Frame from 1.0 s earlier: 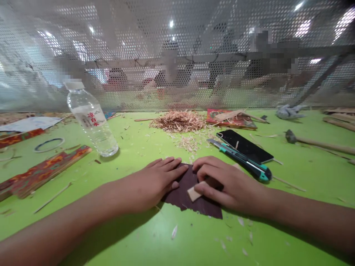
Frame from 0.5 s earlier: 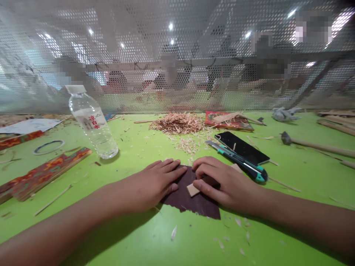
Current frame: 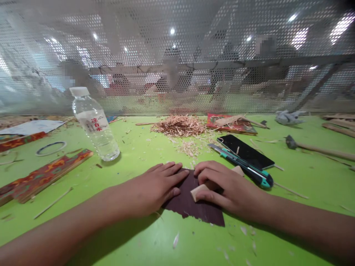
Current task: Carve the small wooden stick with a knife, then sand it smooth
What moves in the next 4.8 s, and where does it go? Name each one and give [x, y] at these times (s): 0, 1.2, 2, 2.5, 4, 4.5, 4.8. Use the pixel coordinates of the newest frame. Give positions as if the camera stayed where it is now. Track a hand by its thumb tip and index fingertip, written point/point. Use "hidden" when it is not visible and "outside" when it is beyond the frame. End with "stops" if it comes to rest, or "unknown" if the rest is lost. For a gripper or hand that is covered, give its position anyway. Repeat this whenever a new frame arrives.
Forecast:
right hand: [195, 197]/[203, 192] [194, 197]/[202, 192] [194, 197]/[201, 192] [195, 192]/[201, 187] [195, 194]/[201, 190] [197, 191]/[198, 189] [197, 190]/[198, 189]

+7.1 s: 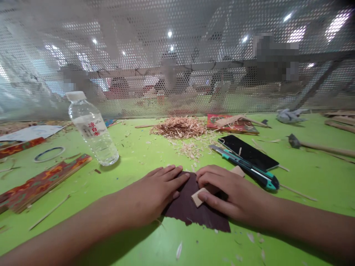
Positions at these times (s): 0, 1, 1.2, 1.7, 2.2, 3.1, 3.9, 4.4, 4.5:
small flat wooden stick: [219, 185] [220, 185] [219, 185] [220, 185] [220, 188] [222, 183] [218, 177] [213, 191] [217, 175]
right hand: [200, 195]/[199, 193] [200, 194]/[200, 193] [200, 194]/[200, 193] [200, 196]/[200, 193] [199, 199]/[204, 197] [199, 193]/[202, 192] [197, 195]/[194, 194] [193, 204]/[195, 201] [192, 200]/[194, 198]

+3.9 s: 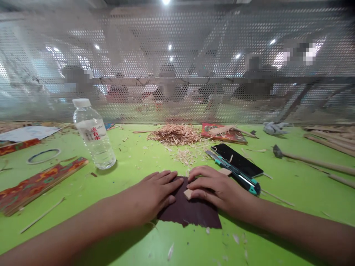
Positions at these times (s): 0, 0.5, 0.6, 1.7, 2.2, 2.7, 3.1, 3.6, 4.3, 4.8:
small flat wooden stick: [209, 183] [205, 196] [208, 181] [203, 180] [197, 190] [197, 199] [191, 197] [189, 205] [196, 183] [192, 201]
left hand: [177, 199]/[186, 181] [175, 199]/[186, 182] [175, 199]/[187, 183] [173, 199]/[188, 183] [172, 199]/[184, 182] [173, 200]/[186, 181] [173, 200]/[185, 182] [178, 209]/[180, 178] [181, 224]/[178, 179] [181, 223]/[179, 179]
right hand: [190, 200]/[188, 198] [186, 207]/[188, 205] [185, 204]/[187, 202] [187, 189]/[186, 193] [187, 201]/[189, 165] [200, 238]/[187, 169] [194, 228]/[182, 169] [192, 235]/[181, 173] [194, 225]/[190, 175] [196, 236]/[190, 185]

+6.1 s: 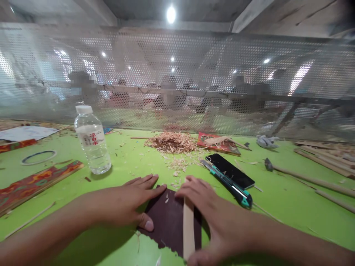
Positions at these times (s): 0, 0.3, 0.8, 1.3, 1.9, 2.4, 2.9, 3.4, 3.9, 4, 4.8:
small flat wooden stick: [189, 224] [188, 226] [186, 233] [188, 230] [188, 222] [190, 202] [192, 193] [187, 227] [185, 221] [185, 225] [184, 219]
left hand: [153, 228]/[164, 185] [153, 228]/[164, 185] [154, 226]/[164, 184] [155, 226]/[163, 183] [154, 224]/[162, 183] [153, 225]/[162, 183] [156, 225]/[163, 183] [158, 224]/[163, 183] [162, 223]/[163, 182] unknown
right hand: [194, 245]/[179, 184] [196, 259]/[178, 186] outside/[176, 218] outside/[177, 221] [188, 263]/[182, 202] [192, 265]/[184, 201] [192, 242]/[188, 195] outside/[180, 209] outside/[179, 203] outside/[178, 206] outside/[176, 204]

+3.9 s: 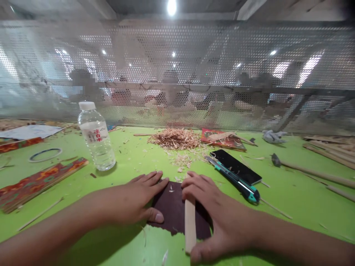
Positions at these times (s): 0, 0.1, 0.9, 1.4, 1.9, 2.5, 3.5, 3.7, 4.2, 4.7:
right hand: outside/[184, 199] outside/[183, 202] outside/[181, 200] [190, 246]/[180, 199] [188, 239]/[180, 200] stops

